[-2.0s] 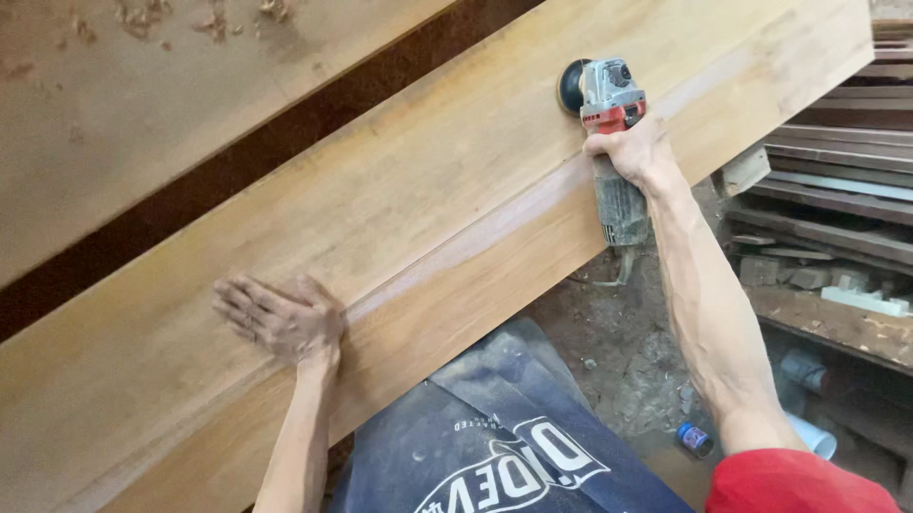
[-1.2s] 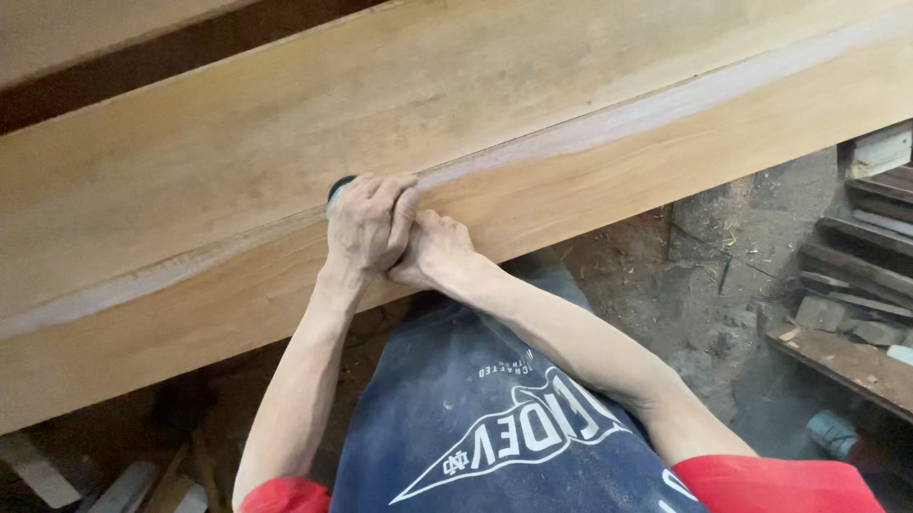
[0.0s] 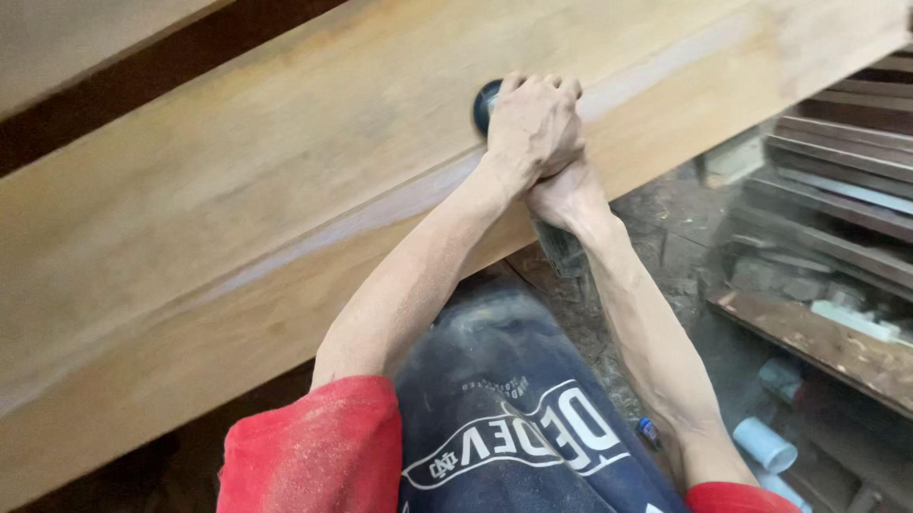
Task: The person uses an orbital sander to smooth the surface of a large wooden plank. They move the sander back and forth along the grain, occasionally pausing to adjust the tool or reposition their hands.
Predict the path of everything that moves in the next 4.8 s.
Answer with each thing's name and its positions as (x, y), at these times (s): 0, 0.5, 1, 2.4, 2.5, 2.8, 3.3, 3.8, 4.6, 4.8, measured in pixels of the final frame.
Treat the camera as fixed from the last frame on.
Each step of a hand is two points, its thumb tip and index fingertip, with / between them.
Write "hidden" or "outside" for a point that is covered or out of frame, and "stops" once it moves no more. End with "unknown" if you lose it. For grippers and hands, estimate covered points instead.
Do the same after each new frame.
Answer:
grey and red electric sander: (539, 164) (314, 272) (367, 194) (454, 158) (493, 136) (613, 67) (492, 49) (269, 138) (424, 96) (471, 48)
left hand: (571, 114)/(575, 102) (282, 211)/(280, 194) (281, 180)/(246, 151) (348, 150)/(294, 98) (345, 158)/(287, 102) (356, 175)/(291, 116) (351, 155)/(294, 104) (210, 220)/(133, 194) (263, 188)/(178, 155) (275, 182)/(191, 148)
right hand: (515, 177)/(541, 144) (309, 278)/(312, 207) (351, 228)/(384, 159) (435, 183)/(483, 131) (462, 155)/(513, 112) (581, 76)/(608, 67) (463, 66)/(490, 14) (247, 172)/(267, 104) (397, 121)/(429, 54) (436, 74)/(457, 37)

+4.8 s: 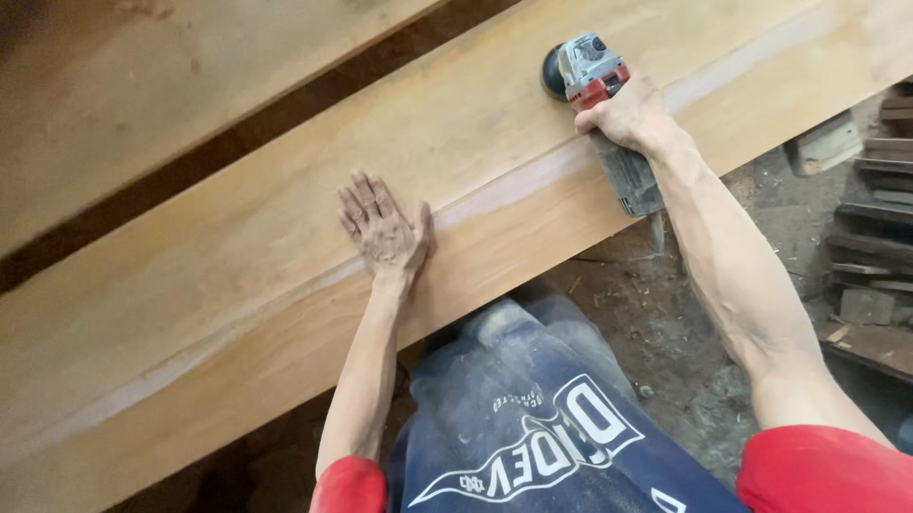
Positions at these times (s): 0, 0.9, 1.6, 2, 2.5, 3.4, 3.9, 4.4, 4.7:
grey and red electric sander: (605, 110) (478, 158) (583, 162) (319, 301) (374, 284) (610, 218) (412, 256) (474, 184) (595, 119)
left hand: (422, 207)/(366, 176) (456, 193)/(406, 158) (368, 259)/(334, 238) (325, 294)/(309, 262) (374, 242)/(381, 235) (654, 197)/(648, 186) (403, 215)/(403, 193) (344, 223)/(278, 194) (350, 217)/(281, 190)
right hand: (576, 128)/(590, 103) (470, 186)/(487, 125) (564, 185)/(577, 167) (319, 300)/(317, 248) (344, 299)/(380, 252) (587, 243)/(604, 197) (406, 268)/(425, 213) (450, 204)/(476, 151) (565, 130)/(580, 99)

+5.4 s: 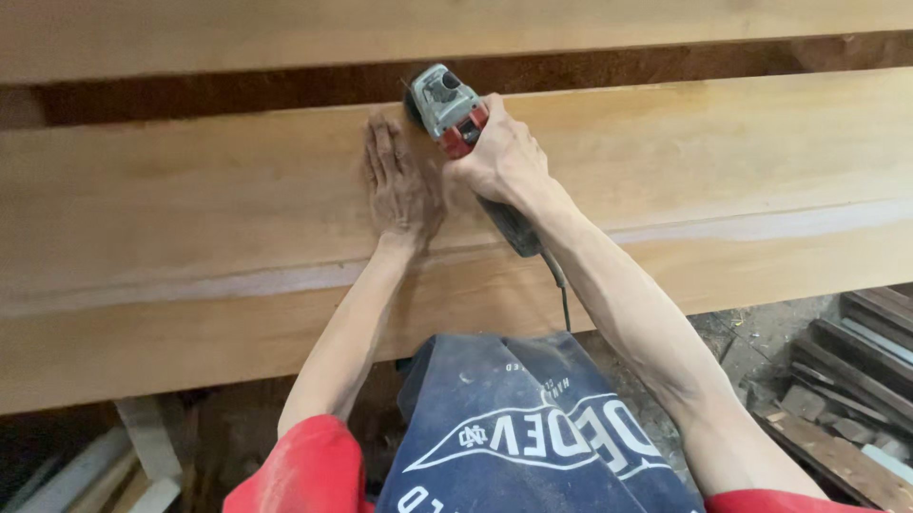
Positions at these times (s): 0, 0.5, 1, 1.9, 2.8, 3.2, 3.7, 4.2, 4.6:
grey and red electric sander: (471, 147) (611, 143) (701, 157) (388, 144) (694, 261) (562, 280) (510, 296) (640, 287) (631, 281)
left hand: (434, 164)/(390, 123) (462, 179)/(433, 111) (443, 180)/(416, 116) (398, 108)/(410, 110) (739, 243)/(725, 240) (590, 264)/(593, 256) (540, 280)/(546, 272) (676, 278)/(668, 270) (677, 266)/(671, 257)
right hand: (449, 162)/(478, 115) (585, 149)/(631, 114) (672, 154)/(691, 145) (366, 162)/(399, 134) (673, 263)/(707, 233) (549, 297)/(569, 273) (505, 311)/(527, 289) (618, 301)/(641, 276) (609, 294)/(624, 263)

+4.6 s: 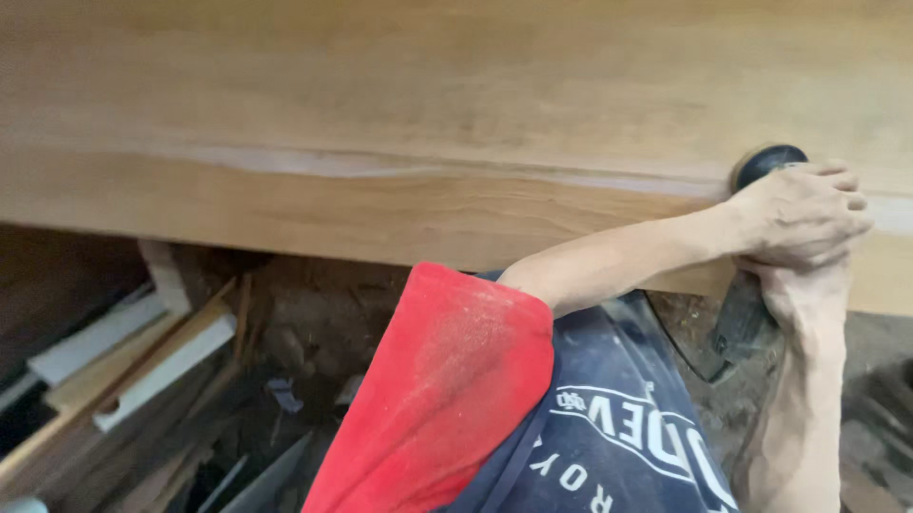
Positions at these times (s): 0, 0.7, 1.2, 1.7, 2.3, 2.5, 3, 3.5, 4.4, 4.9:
grey and red electric sander: (773, 245) (489, 175) (754, 246) (642, 252) (747, 251) (664, 241) (410, 256) (546, 296) (661, 326) (482, 256)
left hand: (853, 242)/(849, 229) (482, 143)/(486, 123) (481, 140)/(462, 86) (496, 175)/(479, 119) (540, 189)/(533, 131) (552, 169)/(555, 134) (422, 217)/(431, 196) (576, 268)/(567, 268) (714, 325)/(721, 314) (512, 229)/(516, 221)
right hand: (735, 254)/(772, 221) (493, 192)/(511, 146) (712, 242)/(766, 221) (618, 270)/(668, 238) (714, 253)/(746, 236) (628, 248)/(670, 218) (396, 279)/(439, 232) (521, 315)/(569, 281) (643, 334)/(675, 308) (477, 273)/(507, 232)

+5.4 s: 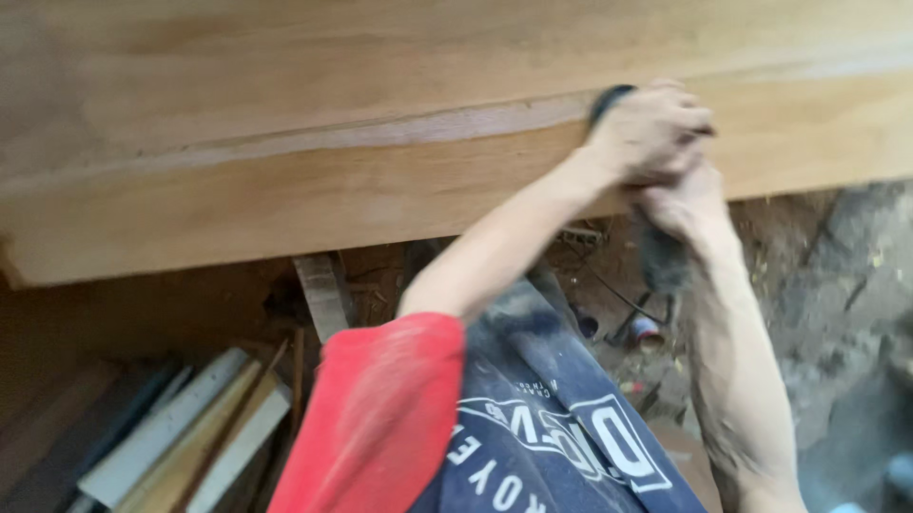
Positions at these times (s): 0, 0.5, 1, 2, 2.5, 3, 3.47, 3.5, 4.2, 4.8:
grey and red electric sander: (649, 174) (546, 202) (296, 239) (526, 197) (287, 229) (198, 173) (311, 190) (318, 189) (352, 144) (351, 129)
left hand: (696, 141)/(702, 132) (589, 154)/(596, 137) (269, 198)/(267, 181) (403, 214)/(393, 199) (198, 252)/(188, 251) (218, 247)/(205, 245) (244, 207)/(211, 196) (253, 200)/(215, 188) (286, 185)/(232, 160) (286, 185)/(229, 160)
right hand: (637, 192)/(649, 170) (528, 222)/(542, 184) (290, 243)/(287, 198) (495, 212)/(514, 168) (275, 248)/(278, 201) (193, 201)/(181, 159) (303, 215)/(300, 161) (309, 214)/(308, 159) (343, 157)/(329, 101) (340, 160)/(331, 109)

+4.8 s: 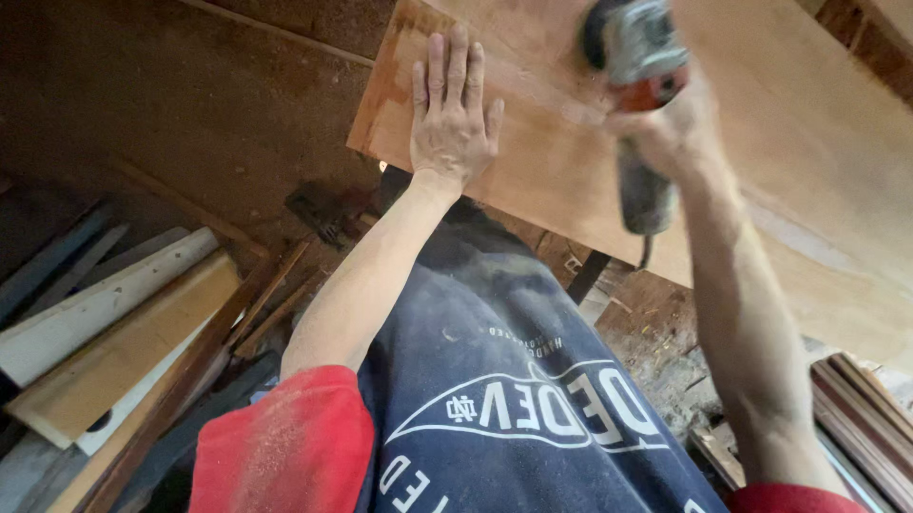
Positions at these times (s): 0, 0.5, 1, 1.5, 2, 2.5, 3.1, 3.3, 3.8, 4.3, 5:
grey and red electric sander: (645, 107) (611, 102) (586, 101) (560, 81) (541, 69) (658, 43) outside (693, 18) (695, 60) (652, 93) (659, 122)
left hand: (497, 103)/(472, 42) (496, 104)/(469, 43) (490, 99)/(462, 40) (483, 95)/(454, 36) (481, 88)/(453, 28) (495, 91)/(463, 24) (509, 87)/(477, 19) (506, 91)/(479, 25) (510, 90)/(485, 23) stops
right hand: (606, 125)/(630, 72) (580, 118)/(607, 73) (563, 103)/(586, 61) (538, 74)/(561, 49) (523, 58)/(555, 6) (625, 57)/outside outside (683, 10)/outside (676, 56)/outside (637, 89)/(673, 30) (625, 140)/(653, 96)

